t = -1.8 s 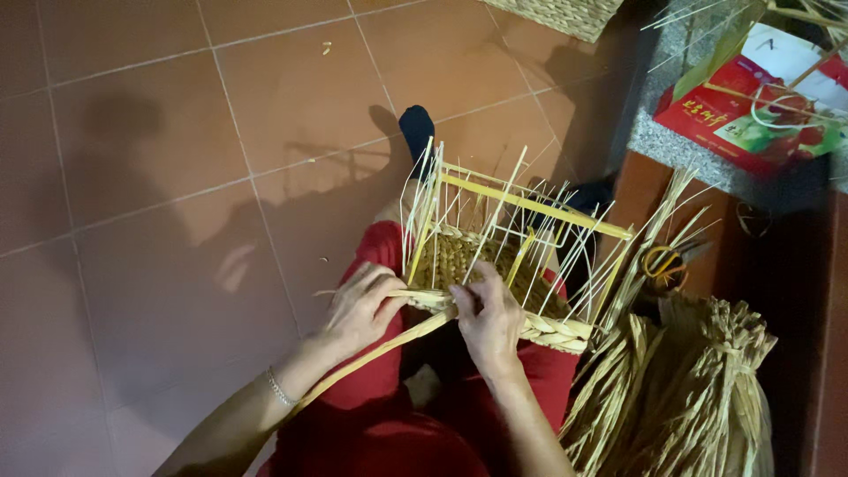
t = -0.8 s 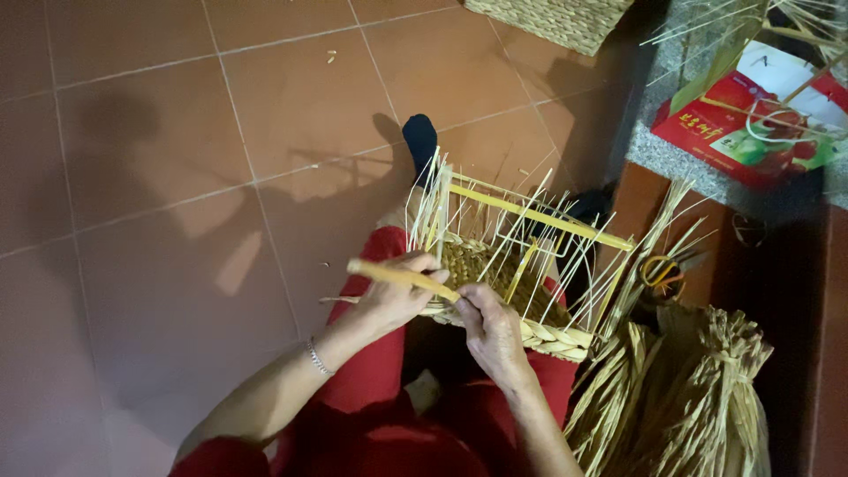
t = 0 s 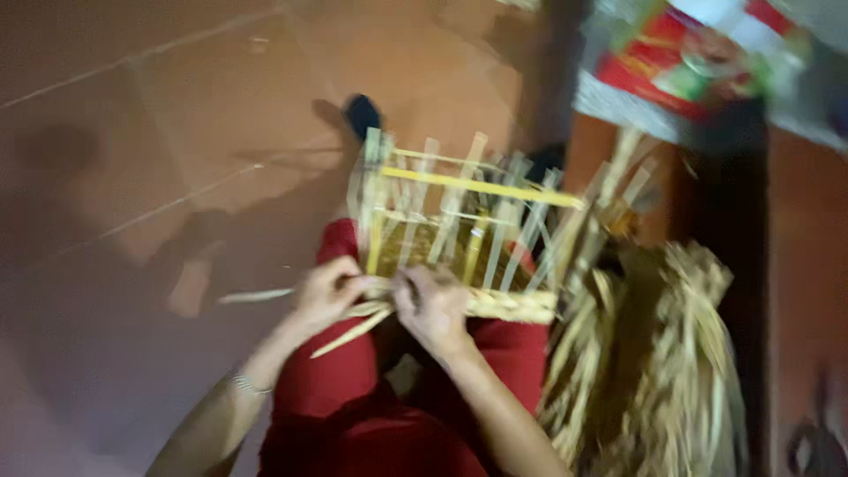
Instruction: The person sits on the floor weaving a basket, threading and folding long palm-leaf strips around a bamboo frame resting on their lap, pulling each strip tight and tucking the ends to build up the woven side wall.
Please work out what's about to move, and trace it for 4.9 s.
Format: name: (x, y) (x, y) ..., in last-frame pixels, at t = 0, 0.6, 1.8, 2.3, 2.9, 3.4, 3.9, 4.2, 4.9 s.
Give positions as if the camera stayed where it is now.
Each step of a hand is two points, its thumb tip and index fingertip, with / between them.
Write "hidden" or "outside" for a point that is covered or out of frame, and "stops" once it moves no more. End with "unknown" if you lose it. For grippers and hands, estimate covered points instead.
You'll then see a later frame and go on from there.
partly woven basket with yellow frame: (461, 242) (429, 250) (468, 239) stops
narrow dried palm-leaf strip: hidden hidden (453, 370) (46, 313) (323, 351) (330, 402) (365, 352) (375, 348) (246, 289)
left hand: (366, 278)/(356, 281) (341, 292)/(340, 294) (442, 348)/(449, 335) outside (174, 305)/(204, 301) (203, 380)/(230, 376) (258, 320)/(208, 280) (377, 375)/(377, 329) (241, 304)/(251, 281)
right hand: (401, 274)/(402, 272) (570, 337)/(579, 341) (465, 395)/(474, 386) (439, 347)/(439, 327) (336, 383)/(330, 331) (401, 316)/(374, 311) (390, 342)/(388, 343) (386, 359)/(385, 360) (408, 283)/(408, 266)

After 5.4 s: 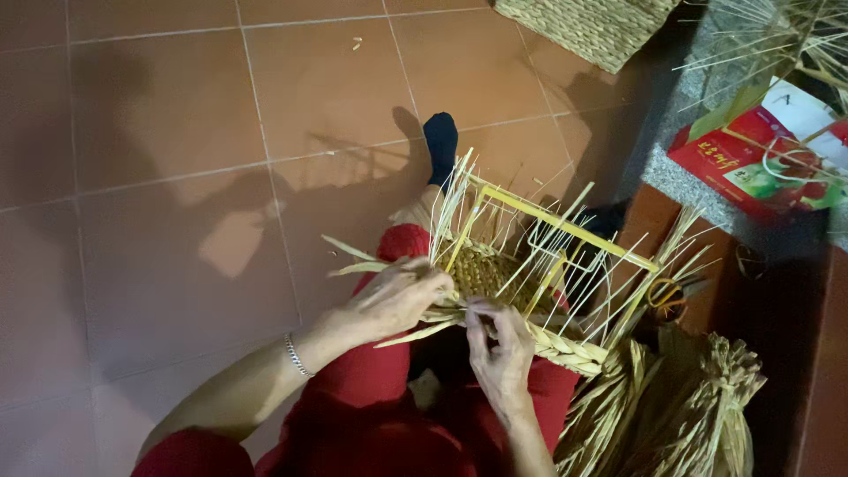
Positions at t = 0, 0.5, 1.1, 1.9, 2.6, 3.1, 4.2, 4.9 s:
partly woven basket with yellow frame: (530, 281) (531, 280) (530, 281) (532, 276) (533, 281) (533, 278) (533, 303) (533, 303)
left hand: (440, 296)/(444, 289) (457, 304)/(461, 290) (424, 342)/(424, 292) (423, 294)/(435, 281) (441, 278)/(451, 280) (425, 266)/(434, 265) (309, 250)/(301, 245) (295, 279)/(286, 269)
right hand: (471, 316)/(475, 306) (473, 319)/(478, 315) (469, 290)/(468, 277) (458, 294)/(463, 293) (456, 286)/(453, 277) (447, 304)/(455, 285) (647, 410)/(650, 409) (642, 397)/(657, 405)

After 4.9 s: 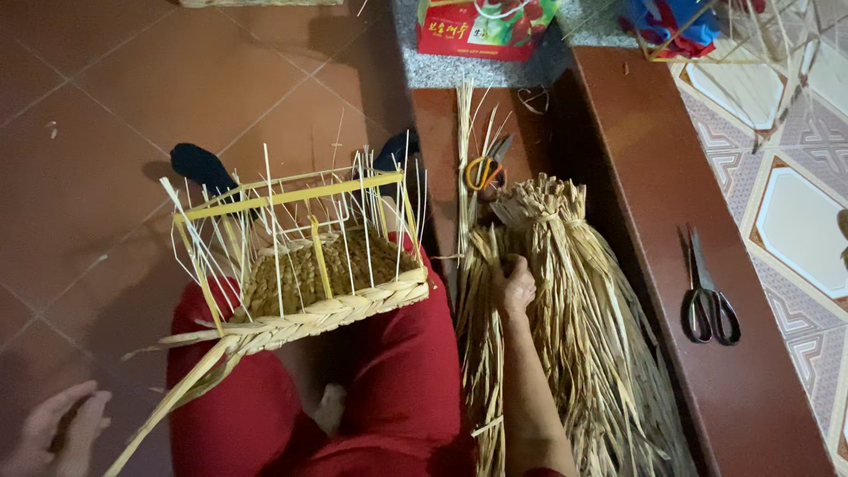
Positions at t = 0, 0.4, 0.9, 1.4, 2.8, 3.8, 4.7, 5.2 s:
partly woven basket with yellow frame: (311, 262) (311, 262) (311, 262) (311, 262) (311, 262) (305, 231) (308, 232) (313, 232)
wide dried palm-leaf strip: (500, 269) (497, 271) (400, 332) (366, 325) (52, 429) (207, 336) (178, 391) hidden
left hand: (95, 398)/(87, 394) (92, 404)/(90, 391) (373, 348)/(373, 333) (346, 329)/(353, 342) outside (223, 285)/(222, 285) (219, 317)/(236, 306) (234, 342)/(224, 335)
right hand: (493, 255)/(508, 252) (494, 259)/(497, 258) (425, 338)/(420, 333) (385, 338)/(379, 331) (521, 273)/(544, 264) (230, 297)/(229, 284) (234, 295)/(221, 272) (241, 295)/(229, 265)

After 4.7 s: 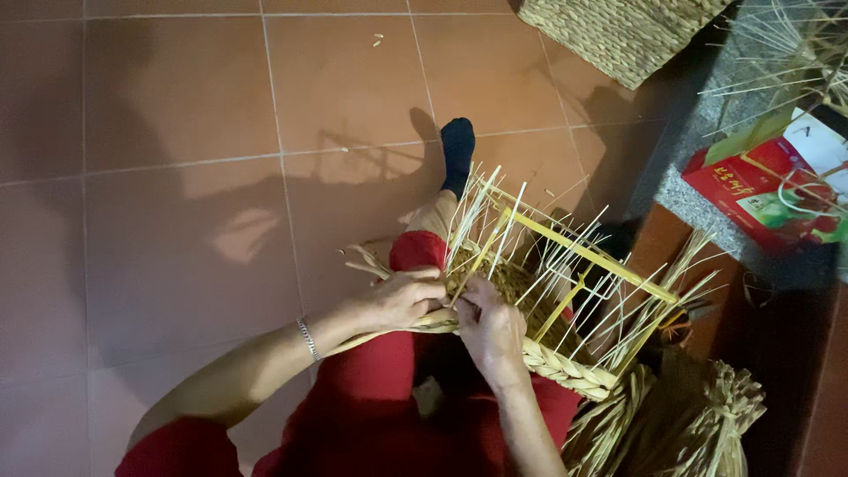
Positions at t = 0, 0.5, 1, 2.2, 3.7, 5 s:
partly woven basket with yellow frame: (546, 298) (546, 299) (546, 299) (484, 209) (469, 255) (484, 258)
left hand: (428, 301)/(445, 302) (422, 327)/(414, 312) (437, 280)/(440, 274) (360, 194)/(355, 180) (538, 331)/(532, 315) (526, 338)/(525, 319)
right hand: (462, 302)/(468, 279) (465, 304)/(471, 275) (442, 306)/(451, 291) (601, 291)/(605, 268) (558, 336)/(558, 330) (558, 347)/(562, 338)

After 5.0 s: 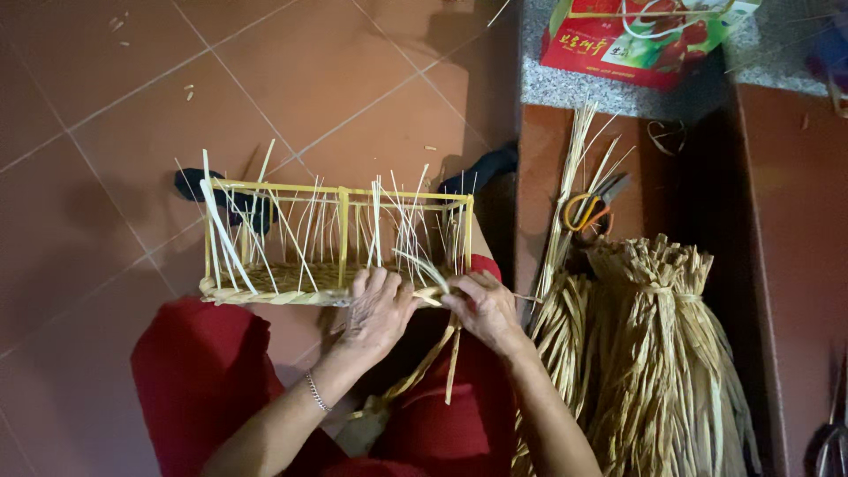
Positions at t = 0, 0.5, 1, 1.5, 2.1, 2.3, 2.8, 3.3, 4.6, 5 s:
left hand: (417, 305)/(407, 287) (386, 316)/(412, 293) (454, 346)/(457, 334) (423, 281)/(420, 271) (433, 283)/(431, 273) (422, 286)/(431, 281) (440, 350)/(441, 328) (408, 303)/(406, 279) (441, 344)/(434, 299) (434, 302)/(434, 301)
right hand: (450, 298)/(450, 287) (454, 277)/(468, 257) (447, 283)/(443, 271) (446, 295)/(447, 279) (452, 288)/(451, 283) (448, 286)/(444, 281) (440, 287)/(440, 278) (438, 305)/(432, 285) (435, 283)/(428, 271) (437, 280)/(429, 272)

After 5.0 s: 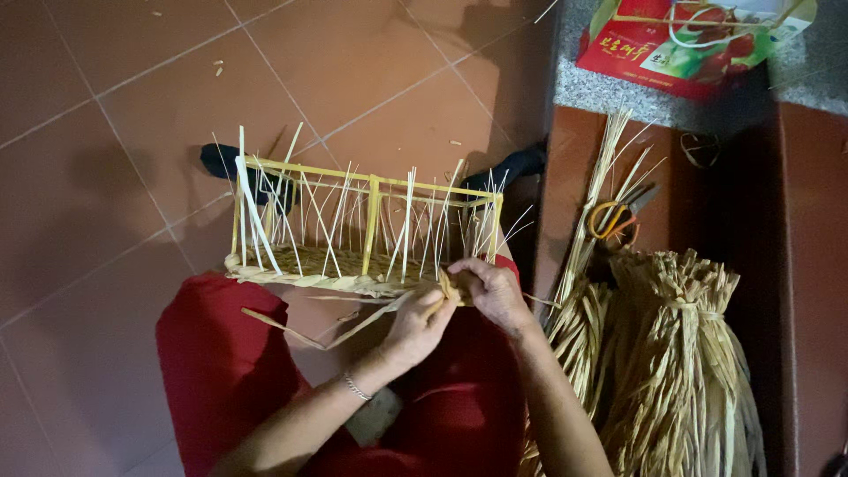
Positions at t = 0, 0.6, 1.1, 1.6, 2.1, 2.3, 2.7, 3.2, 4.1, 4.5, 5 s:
left hand: (456, 301)/(455, 299) (430, 279)/(425, 273) (431, 294)/(436, 298) (422, 294)/(419, 261) (405, 311)/(403, 313) (405, 302)/(397, 308) (429, 349)/(420, 298) (382, 289)/(390, 272) (436, 265)/(422, 266) (435, 270)/(424, 267) (411, 303)/(421, 292)
right hand: (459, 278)/(452, 269) (457, 286)/(456, 278) (452, 285)/(448, 275) (448, 294)/(443, 283) (442, 281)/(448, 278) (441, 277)/(448, 271) (440, 280)/(431, 268) (430, 292)/(429, 275) (440, 283)/(443, 271) stops

